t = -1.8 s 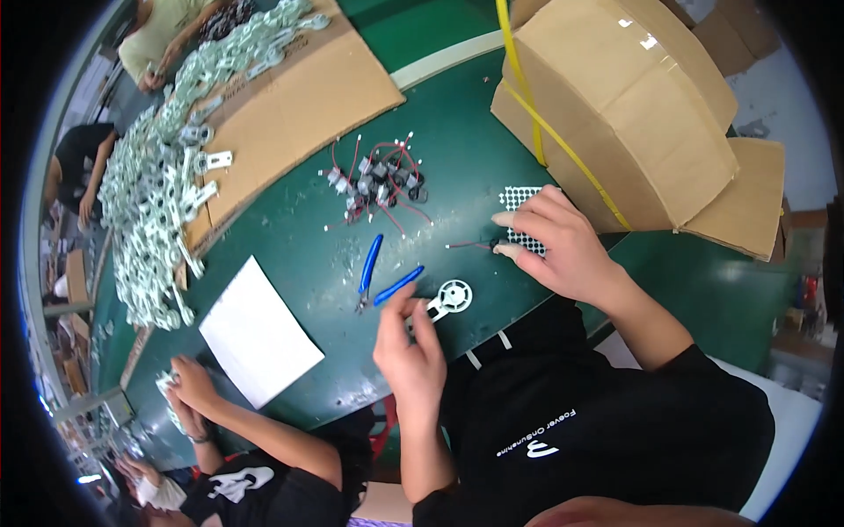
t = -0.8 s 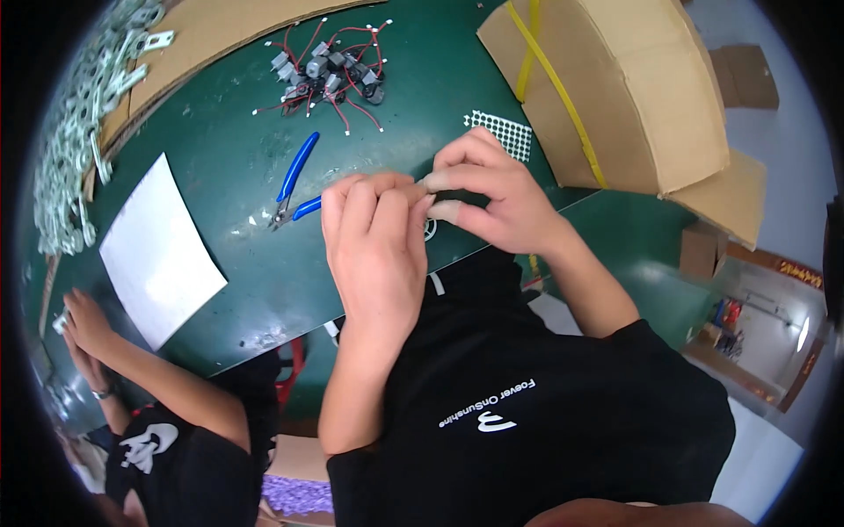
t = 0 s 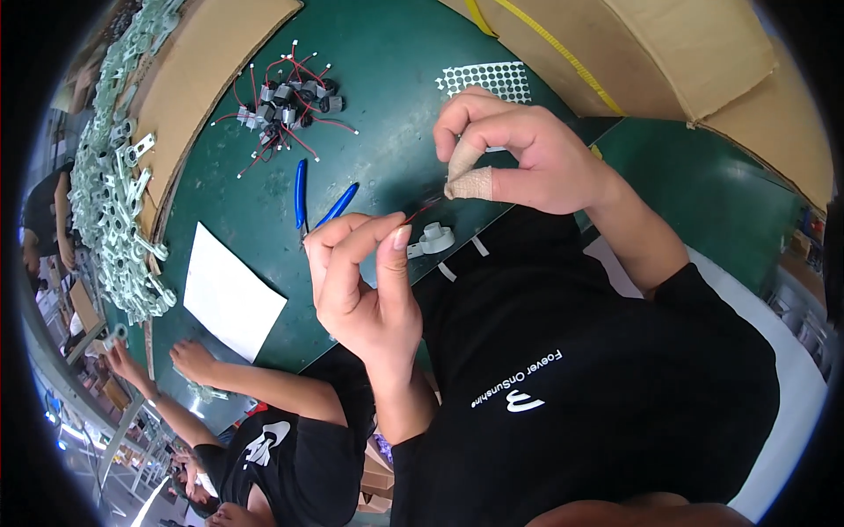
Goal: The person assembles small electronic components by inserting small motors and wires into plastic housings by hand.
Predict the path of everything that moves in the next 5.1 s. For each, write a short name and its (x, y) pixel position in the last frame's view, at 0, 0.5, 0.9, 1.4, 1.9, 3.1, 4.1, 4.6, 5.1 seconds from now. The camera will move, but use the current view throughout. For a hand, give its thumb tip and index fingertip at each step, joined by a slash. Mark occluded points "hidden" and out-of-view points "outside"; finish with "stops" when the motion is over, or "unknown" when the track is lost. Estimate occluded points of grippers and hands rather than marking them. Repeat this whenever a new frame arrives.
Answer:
pale green plastic housing: (430, 241) (426, 243) (424, 244) (420, 226) (420, 224) (424, 230) (429, 238) (442, 229) (435, 239)
small motor with red wires: (444, 192) (457, 194) (466, 195) (476, 197) hidden (456, 207) (441, 223) (453, 218) (454, 220)
left hand: (406, 229)/(394, 221) (406, 254)/(393, 244) (419, 264)/(400, 240) (396, 244)/(398, 219) (399, 249)/(402, 218) (424, 258)/(407, 231) (444, 253)/(418, 223) (454, 254)/(429, 223) (453, 257)/(427, 227)
right hand: (464, 201)/(452, 186) (439, 239)/(426, 233) (474, 211)/(466, 210) (469, 221)/(477, 220) (451, 225)/(458, 219) (476, 210)/(462, 197) (457, 229)/(435, 212) (443, 235)/(430, 209) (449, 234)/(431, 220)

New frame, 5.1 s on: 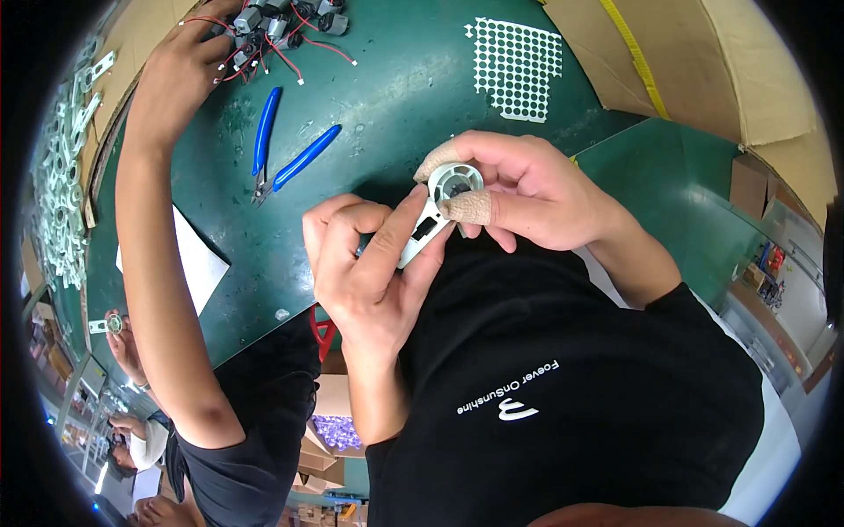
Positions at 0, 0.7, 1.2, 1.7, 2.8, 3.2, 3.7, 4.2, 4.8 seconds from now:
pale green plastic housing: (437, 207) (439, 211) (440, 206) (433, 208) (458, 201) (210, 175) (105, 264) stops
small motor with red wires: hidden hidden hidden hidden (238, 58) (238, 58) (238, 58) (176, 33) (351, 137)
left hand: (442, 233)/(423, 191) (446, 237)/(427, 195) (443, 232)/(427, 190) (432, 237)/(426, 196) (450, 240)/(449, 207) (205, 211)/(148, 218) (197, 131)/(178, 118) (142, 57)/(134, 48) (321, 176)/(321, 93)
right hand: (452, 204)/(426, 184) (453, 197)/(433, 193) (450, 186)/(428, 183) (449, 210)/(443, 179) (473, 209)/(465, 190) (486, 184)/(469, 145) (461, 204)/(455, 169) (440, 220)/(438, 188) (389, 165)/(378, 131)

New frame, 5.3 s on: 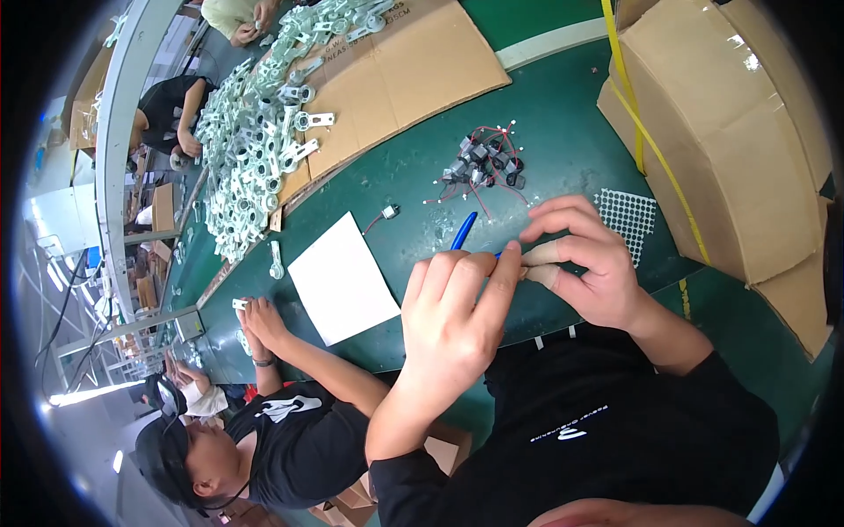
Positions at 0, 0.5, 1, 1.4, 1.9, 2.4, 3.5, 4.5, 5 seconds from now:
small motor with red wires: hidden hidden hidden hidden hidden hidden (596, 286) (599, 284) (573, 282)
small motor with red wires: (390, 211) (390, 211) (390, 210) (420, 177) hidden hidden hidden hidden hidden
pale green plastic housing: hidden hidden hidden hidden hidden hidden (369, 39) (516, 297) (530, 304)
left hand: (504, 279)/(516, 247) (497, 290)/(500, 258) (373, 225)/(370, 217) (405, 193)/(399, 188) (538, 364)/(532, 357) (523, 393)/(515, 393) (362, 52)/(361, 46) (504, 307)/(501, 292) (525, 317)/(519, 296)
right hand: (531, 276)/(529, 260) (509, 288)/(503, 274) (564, 276)/(564, 269) (567, 287)/(568, 284) (551, 344)/(548, 344) (537, 396)/(537, 393) (600, 281)/(606, 274) (604, 290)/(611, 292) (580, 291)/(582, 286)

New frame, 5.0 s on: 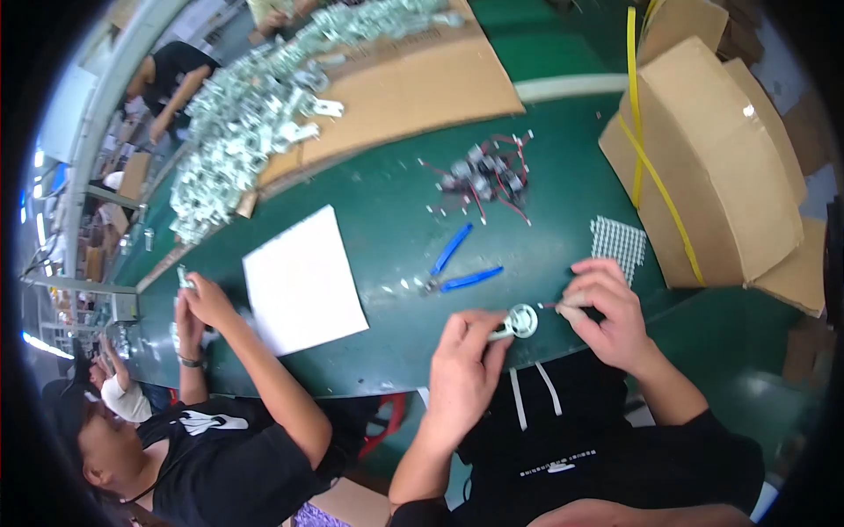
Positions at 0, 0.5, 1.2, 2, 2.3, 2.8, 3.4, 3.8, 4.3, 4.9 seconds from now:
small motor with red wires: (559, 306) (538, 321) hidden hidden hidden hidden hidden hidden hidden (546, 312)
right hand: (568, 313)/(571, 307) (554, 326)/(549, 319) (552, 331)/(539, 323) (541, 332)/(531, 326) (540, 333)/(528, 322) (544, 328)/(534, 318) (543, 333)/(536, 325) (541, 333)/(536, 324) (533, 335)/(531, 325) (569, 305)/(557, 290)

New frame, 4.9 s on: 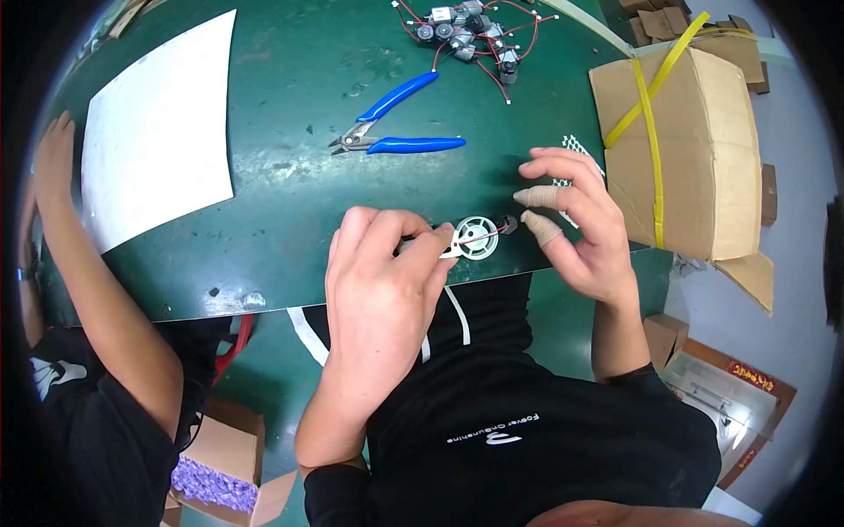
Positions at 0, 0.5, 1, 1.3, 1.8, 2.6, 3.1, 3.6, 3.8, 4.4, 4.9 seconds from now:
small motor with red wires: (508, 225) (504, 224) (498, 235) (504, 228) (502, 245) (497, 281) (502, 245) (459, 241) (485, 238) (471, 199) (465, 221)
pale green plastic housing: (464, 241) (473, 241) (488, 229) (487, 223) (516, 227) (608, 267) (547, 242) (516, 246) (565, 243) (533, 214) (515, 236)
left hand: (445, 261)/(447, 235) (448, 265)/(453, 236) (464, 262)/(472, 235) (458, 262)/(473, 230) (468, 281)/(494, 245) (466, 322)/(545, 304) (443, 271)/(484, 228) (442, 278)/(440, 224) (454, 269)/(465, 226) (438, 242)/(455, 212) (439, 257)/(441, 222)
right hand: (530, 224)/(527, 201) (509, 236)/(505, 211) (501, 245)/(521, 229) (509, 253)/(524, 221) (506, 250)/(502, 208) (495, 318)/(496, 272) (500, 263)/(526, 235) (520, 270)/(549, 176) (510, 264)/(509, 150) (467, 229)/(489, 198) (480, 232)/(460, 196)

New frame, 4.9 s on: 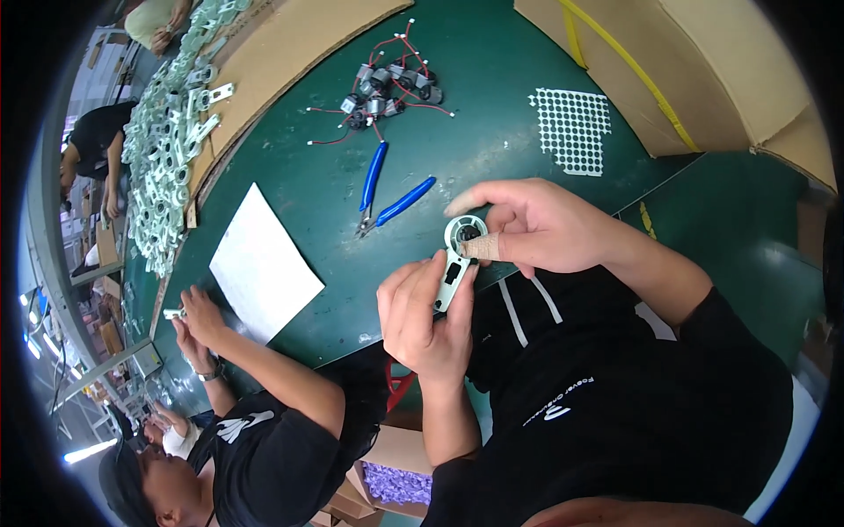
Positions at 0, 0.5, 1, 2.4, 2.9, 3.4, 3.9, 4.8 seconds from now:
small motor with red wires: (467, 237) (473, 236) (479, 235) (484, 252) hidden hidden hidden hidden
pale green plastic housing: (459, 256) (477, 255) (475, 250) (490, 259) (255, 223) (197, 245) stops
small motor with red wires: hidden hidden hidden (359, 119) (359, 119) (349, 113) (347, 168) (474, 255)
left hand: (469, 268)/(440, 252) (485, 272)/(454, 254) (482, 272)/(457, 251) (485, 283)/(467, 263) (291, 229)/(246, 216) (297, 140)/(292, 140) (291, 191)/(286, 196) (450, 254)/(441, 254)
right hand: (471, 246)/(458, 217) (472, 244)/(462, 244) (487, 252)/(470, 225) (485, 263)/(477, 252) (498, 247)/(488, 221) (503, 281)/(496, 255) (499, 259)/(493, 235) (486, 260)/(497, 250)

